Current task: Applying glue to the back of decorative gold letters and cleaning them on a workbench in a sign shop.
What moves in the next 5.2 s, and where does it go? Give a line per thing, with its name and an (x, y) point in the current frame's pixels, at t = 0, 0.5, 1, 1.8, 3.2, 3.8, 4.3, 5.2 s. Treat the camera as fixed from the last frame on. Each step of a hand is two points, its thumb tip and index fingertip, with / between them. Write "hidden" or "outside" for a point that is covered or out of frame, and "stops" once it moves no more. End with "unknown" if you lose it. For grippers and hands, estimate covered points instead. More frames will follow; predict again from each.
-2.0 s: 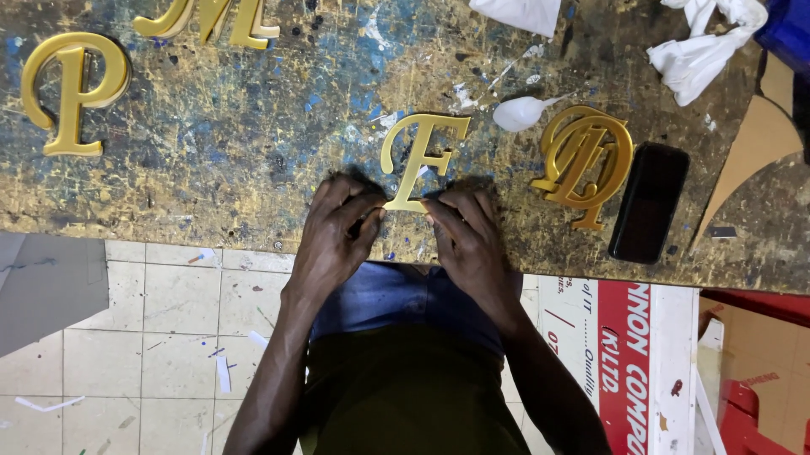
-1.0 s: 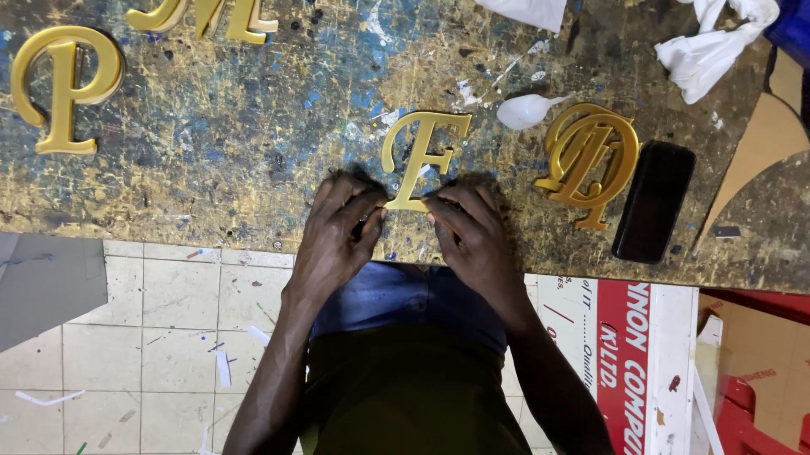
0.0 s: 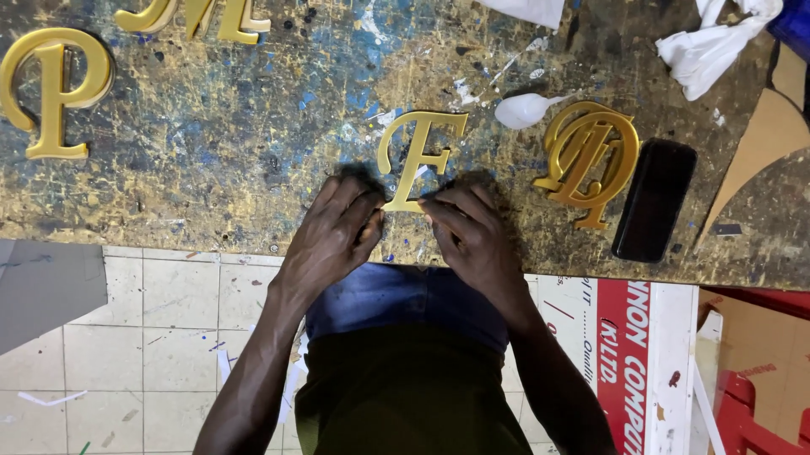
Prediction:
right hand: (435, 213)/(417, 203) (434, 213)/(418, 209) (432, 215)/(419, 211) (433, 213)/(418, 210) (431, 211)/(421, 198) (437, 212)/(422, 190) (447, 214)/(429, 191) (456, 203)/(444, 183)

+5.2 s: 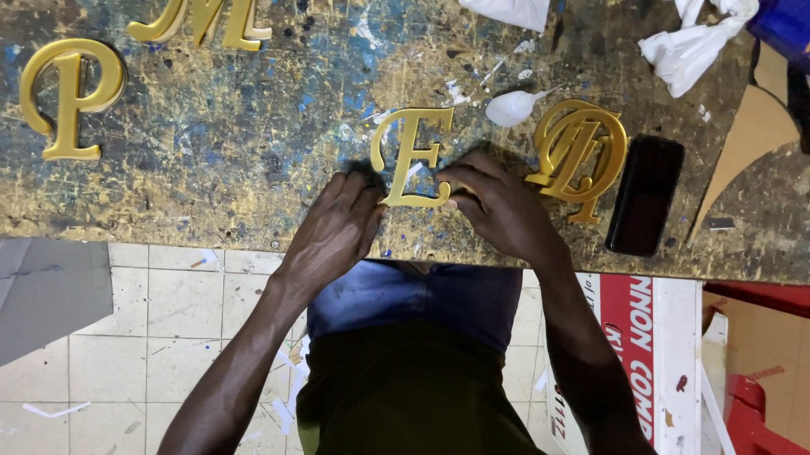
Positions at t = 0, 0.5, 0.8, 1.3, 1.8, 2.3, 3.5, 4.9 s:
left hand: (384, 208)/(380, 199) (383, 207)/(380, 199) (382, 207)/(380, 200) (382, 208)/(380, 199) (381, 207)/(378, 198) (380, 209)/(381, 197) (386, 238)/(376, 203) (362, 170)/(385, 173)
right hand: (450, 196)/(437, 177) (444, 204)/(441, 183) (444, 204)/(447, 182) (434, 203)/(432, 180) (411, 204)/(409, 198) (410, 202)/(412, 203) stops

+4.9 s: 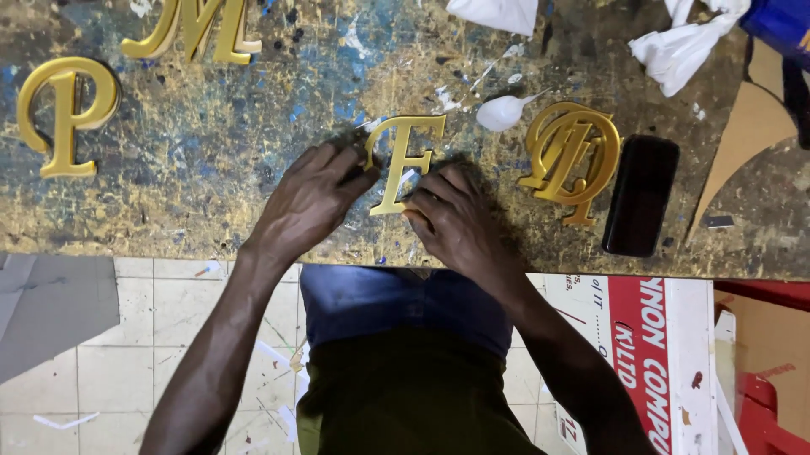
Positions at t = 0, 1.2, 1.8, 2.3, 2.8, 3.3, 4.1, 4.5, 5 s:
gold script letter E: (400, 162) (400, 161) (411, 159) stops
left hand: (354, 179)/(378, 181) (354, 179)/(379, 178) (409, 173)/(414, 161) (411, 167)/(420, 153) (407, 170)/(418, 162) (409, 170)/(416, 165) (405, 171)/(417, 167) stops
right hand: (399, 212)/(410, 213) (400, 211)/(414, 213) (401, 211)/(415, 210) (403, 209)/(414, 206) (403, 211)/(414, 210) (404, 210)/(412, 211) (414, 214)/(405, 196) (441, 200)/(438, 154) (435, 217)/(428, 162)

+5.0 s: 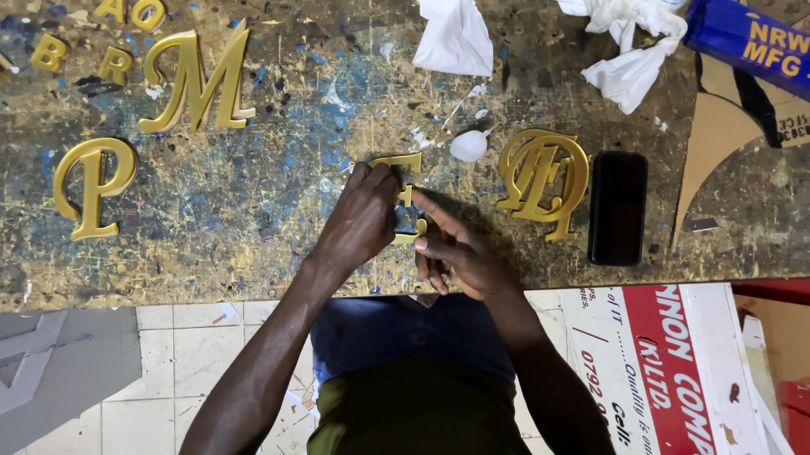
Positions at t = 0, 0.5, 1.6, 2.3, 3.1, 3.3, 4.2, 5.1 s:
right hand: (417, 245)/(409, 196) (437, 235)/(424, 219) (426, 228)/(407, 220) (423, 227)/(413, 218) (421, 233)/(417, 218) (428, 231)/(422, 215) (420, 228)/(419, 218) (420, 228)/(419, 219)

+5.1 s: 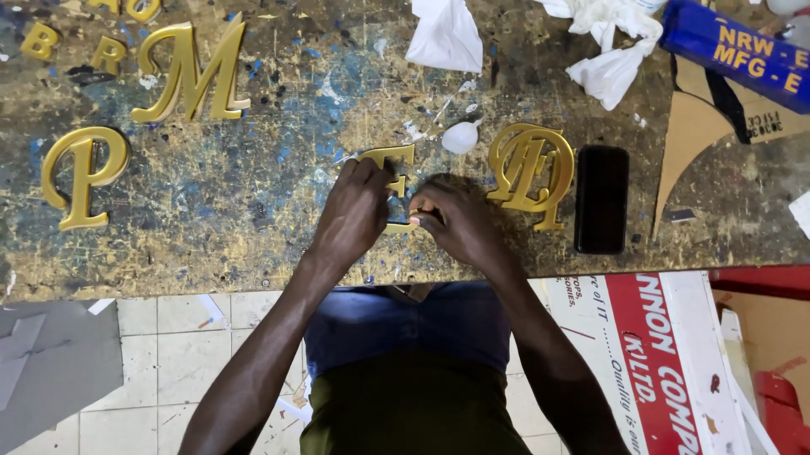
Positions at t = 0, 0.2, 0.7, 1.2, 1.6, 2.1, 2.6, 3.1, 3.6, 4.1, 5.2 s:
gold script letter E: (386, 186) (386, 187) (384, 186) (385, 182) (385, 182) (387, 189) (387, 198) (388, 202) (387, 205) (386, 206) (376, 207)
left hand: (381, 198)/(393, 186) (379, 201)/(394, 182) (380, 203)/(403, 178) (377, 189)/(395, 172) (388, 188)/(397, 170) (391, 195)/(418, 181) (389, 204)/(414, 167) (395, 212)/(417, 168) (389, 213)/(405, 166) (406, 201)/(400, 153) (337, 193)/(345, 170)
right hand: (413, 218)/(413, 209) (414, 219)/(413, 207) (414, 219)/(413, 208) (419, 204)/(408, 194) (408, 176)/(402, 159) (407, 177)/(394, 180) (406, 180)/(396, 175) (398, 175)/(393, 168) (404, 186)/(394, 176) stops

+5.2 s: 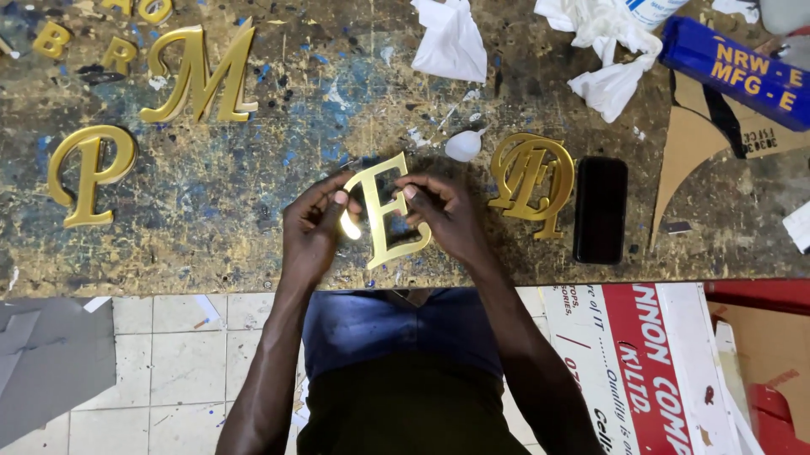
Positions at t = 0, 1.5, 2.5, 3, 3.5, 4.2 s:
gold script letter E: (381, 211) (396, 228) (393, 221) (409, 223) (414, 215) (418, 213)
left hand: (344, 196)/(351, 174) (360, 205)/(370, 184) (385, 191)/(392, 182) (407, 193)/(409, 181) (397, 196)/(390, 183) (389, 201)/(392, 183)
right hand: (406, 190)/(397, 180) (436, 195)/(436, 186) (431, 202)/(429, 183) (433, 190)/(423, 185) (448, 190)/(441, 183) (460, 179)/(453, 176)

